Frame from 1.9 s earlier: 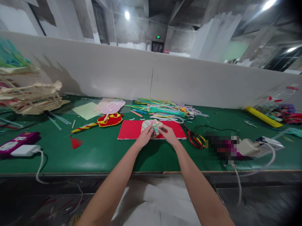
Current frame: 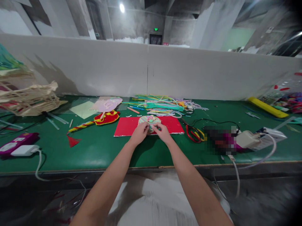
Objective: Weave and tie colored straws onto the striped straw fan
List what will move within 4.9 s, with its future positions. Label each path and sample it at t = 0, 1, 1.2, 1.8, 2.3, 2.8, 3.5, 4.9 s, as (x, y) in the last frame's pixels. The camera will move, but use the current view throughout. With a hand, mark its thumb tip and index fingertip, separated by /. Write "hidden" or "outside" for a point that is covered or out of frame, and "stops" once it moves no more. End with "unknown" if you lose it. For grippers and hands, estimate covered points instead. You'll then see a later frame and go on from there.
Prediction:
small teal pipe-cleaner ornament: (151, 126) (152, 126) (152, 125) (152, 124) (151, 124) (151, 125) (152, 123) (149, 113)
left hand: (149, 127)/(150, 128) (151, 126)/(151, 128) (150, 126)/(150, 127) (151, 125)/(151, 127) (148, 124)/(148, 126) (150, 126)/(150, 128) (150, 126)/(151, 122) (148, 114)/(148, 112)
right hand: (153, 127)/(152, 128) (153, 126)/(152, 128) (156, 124)/(153, 125) (154, 125)/(153, 125) (155, 124)/(156, 122) (151, 128)/(153, 127) (154, 126)/(154, 127) (150, 111)/(151, 114)

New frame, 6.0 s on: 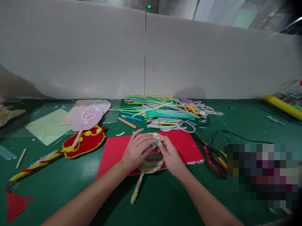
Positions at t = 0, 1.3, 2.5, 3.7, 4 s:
small teal pipe-cleaner ornament: (156, 144) (156, 143) (153, 143) (157, 136) (156, 138)
left hand: (153, 147)/(157, 142) (152, 144)/(156, 142) (151, 140)/(152, 146) (148, 133)/(152, 137) (149, 137)/(150, 138)
right hand: (159, 142)/(158, 147) (159, 141)/(158, 146) (158, 142)/(158, 145) (165, 136)/(164, 139) (164, 137)/(163, 140)

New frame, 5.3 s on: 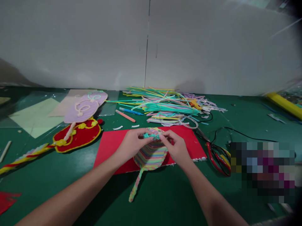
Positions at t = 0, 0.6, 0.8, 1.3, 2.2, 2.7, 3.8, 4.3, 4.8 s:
striped pastel round fan: (151, 151) (151, 151) (151, 151) (151, 151) (152, 148) (153, 148) (157, 153) stops
small teal pipe-cleaner ornament: (152, 136) (152, 135) (153, 135) (152, 138) (141, 128) (140, 129) (151, 136) (149, 138) (149, 139)
left hand: (155, 137)/(154, 137) (155, 136)/(153, 138) (155, 137)/(154, 140) (156, 138)/(154, 140) (144, 130)/(144, 132) (142, 132)/(141, 134) (159, 145)/(156, 133) (150, 139)/(149, 139) (153, 142)/(152, 139)
right hand: (162, 137)/(160, 139) (163, 135)/(160, 140) (163, 136)/(160, 137) (161, 137)/(161, 140) (166, 136)/(171, 128) (168, 138)/(168, 132) (161, 133)/(159, 134) (159, 137)/(158, 139) (159, 140)/(159, 144)

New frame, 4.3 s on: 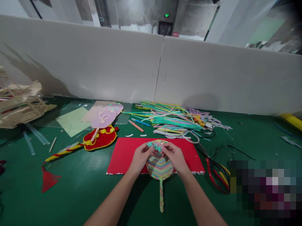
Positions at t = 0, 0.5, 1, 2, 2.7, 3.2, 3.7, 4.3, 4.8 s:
small teal pipe-cleaner ornament: (154, 146) (155, 147) (155, 147) (156, 150) (163, 149) (170, 149) (170, 151) (171, 150) (171, 154)
left hand: (155, 147)/(154, 148) (158, 151)/(157, 148) (157, 150)/(157, 148) (156, 152)/(156, 150) (161, 149)/(161, 150) (164, 150)/(167, 150) (164, 152)/(164, 154) (164, 152)/(164, 150) (162, 151)/(165, 151)
right hand: (162, 147)/(161, 148) (162, 149)/(162, 152) (162, 149)/(162, 153) (163, 150)/(164, 154) (167, 156)/(165, 161) (174, 148)/(173, 148) (170, 152)/(169, 152) (173, 149)/(172, 152) (170, 156)/(169, 157)

